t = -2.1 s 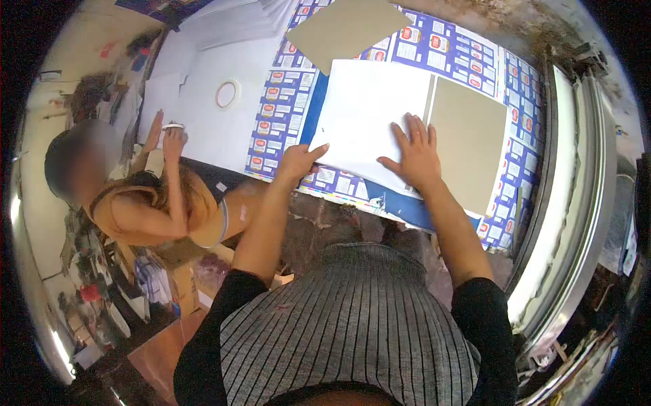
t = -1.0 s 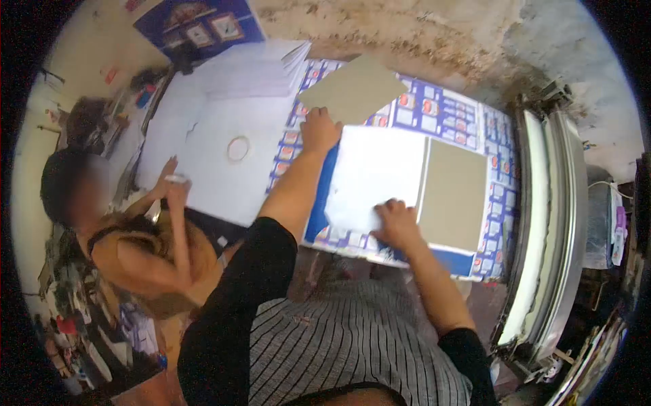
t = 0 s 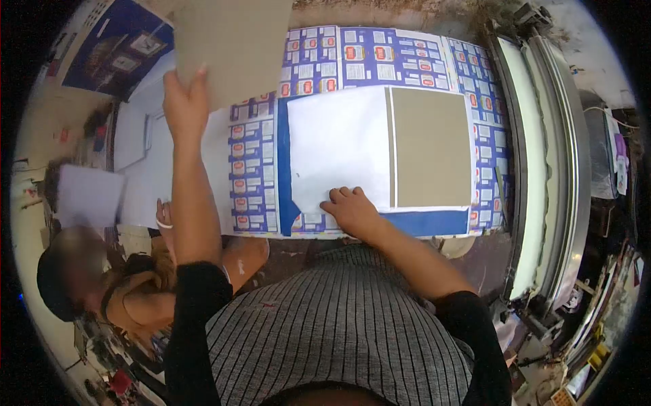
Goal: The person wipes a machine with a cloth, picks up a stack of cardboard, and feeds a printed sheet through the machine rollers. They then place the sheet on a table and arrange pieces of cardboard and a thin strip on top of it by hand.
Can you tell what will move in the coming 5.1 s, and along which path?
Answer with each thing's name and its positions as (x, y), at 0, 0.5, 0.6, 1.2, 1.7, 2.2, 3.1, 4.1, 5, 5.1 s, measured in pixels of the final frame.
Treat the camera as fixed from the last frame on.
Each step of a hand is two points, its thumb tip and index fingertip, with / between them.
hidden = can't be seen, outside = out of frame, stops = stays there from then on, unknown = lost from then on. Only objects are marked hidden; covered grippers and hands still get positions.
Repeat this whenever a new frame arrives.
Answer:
grey-brown cardboard panel: (232, 46) (325, 123) (336, 126) (334, 107) (346, 146) stops
left hand: (212, 68)/(193, 71) (282, 160)/(283, 148) (291, 162)/(293, 148) (287, 145)/(291, 132) (305, 175)/(299, 170) (306, 177)/(298, 171) stops
right hand: (338, 211)/(326, 203) (385, 165)/(384, 148) (391, 165)/(388, 152) (386, 141)/(388, 120) (393, 185)/(396, 153) (390, 193)/(392, 157) stops

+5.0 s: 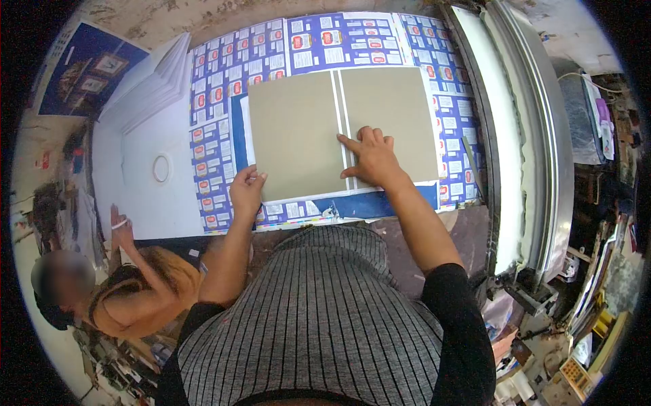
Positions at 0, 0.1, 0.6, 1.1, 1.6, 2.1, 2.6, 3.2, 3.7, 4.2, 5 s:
left hand: (265, 172)/(257, 165) (265, 172)/(256, 165) (265, 172)/(257, 165) (266, 172)/(259, 164) (264, 172)/(257, 164) (317, 109)/(305, 83) (325, 104)/(311, 80) stops
right hand: (346, 174)/(341, 135) (346, 173)/(341, 135) (347, 173)/(341, 135) (346, 174)/(341, 135) (347, 174)/(340, 135) (346, 173)/(339, 134) (348, 144)/(345, 123) (353, 93)/(352, 77) (354, 94)/(351, 78) (345, 102)/(349, 78) (348, 151)/(348, 125)

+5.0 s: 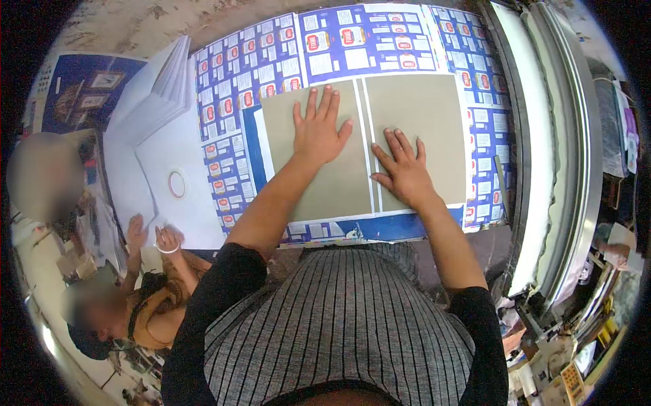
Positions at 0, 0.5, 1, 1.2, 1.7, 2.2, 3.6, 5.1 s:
left hand: (349, 119)/(335, 89) (349, 120)/(334, 89) (348, 110)/(339, 85) (348, 112)/(339, 84) (341, 101)/(326, 79) (323, 94)/(311, 84) (392, 91)/(383, 70) (372, 98)/(356, 73)
right hand: (374, 174)/(375, 144) (375, 173)/(374, 143) (372, 145)/(368, 121) (370, 146)/(367, 121) (369, 126)/(369, 106) (344, 89)/(341, 72) (423, 84)/(430, 68) (397, 43)/(402, 18)

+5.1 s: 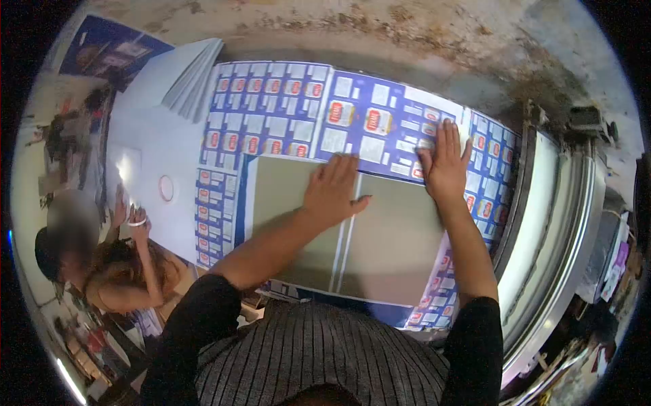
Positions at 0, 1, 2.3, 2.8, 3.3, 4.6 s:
left hand: (369, 197)/(365, 167) (293, 185)/(282, 158) (278, 181)/(272, 160) (353, 199)/(347, 171) (333, 197)/(323, 163) (341, 156)/(327, 161)
right hand: (419, 147)/(438, 121) (316, 192)/(314, 160) (410, 203)/(441, 184) (361, 192)/(368, 170) (364, 190)/(371, 162) (353, 189)/(369, 161)

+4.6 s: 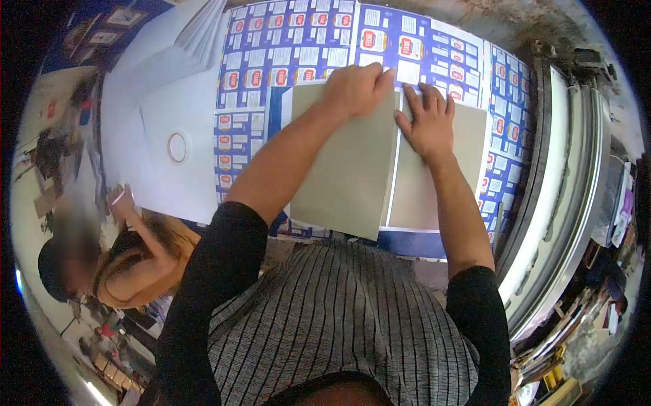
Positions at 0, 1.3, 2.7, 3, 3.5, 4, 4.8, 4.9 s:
grey-brown cardboard panel: (343, 162) (403, 103) (339, 153) stops
left hand: (390, 71)/(371, 81) (289, 141)/(289, 117) (296, 187)/(291, 172) stops
right hand: (396, 109)/(408, 82) (441, 178)/(463, 146) (383, 211)/(392, 169) (383, 210)/(392, 168) (384, 210)/(392, 168) (384, 210)/(387, 168) stops

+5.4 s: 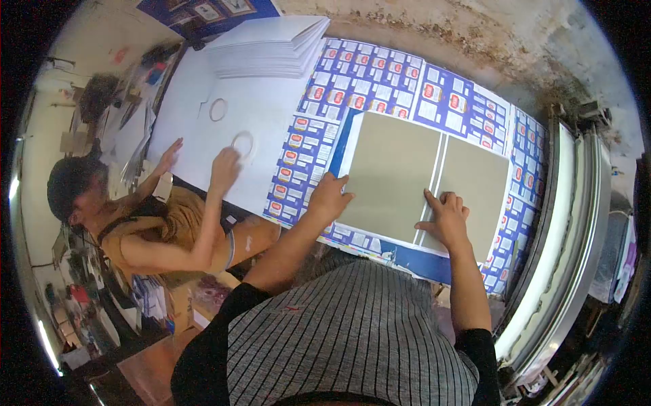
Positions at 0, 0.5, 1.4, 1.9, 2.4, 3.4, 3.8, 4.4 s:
left hand: (353, 192)/(346, 172) (390, 144)/(377, 117) (391, 147)/(373, 118) (385, 138)/(374, 109) (392, 150)/(389, 116) (477, 158)/(478, 140) (469, 157)/(473, 142) (447, 151)/(445, 131)
right hand: (420, 226)/(428, 190) (419, 225)/(427, 189) (382, 118)/(383, 109) (380, 128)/(374, 117) (411, 136)/(420, 123) (489, 159)/(498, 148) (492, 163)/(501, 153) (470, 154)/(482, 139)

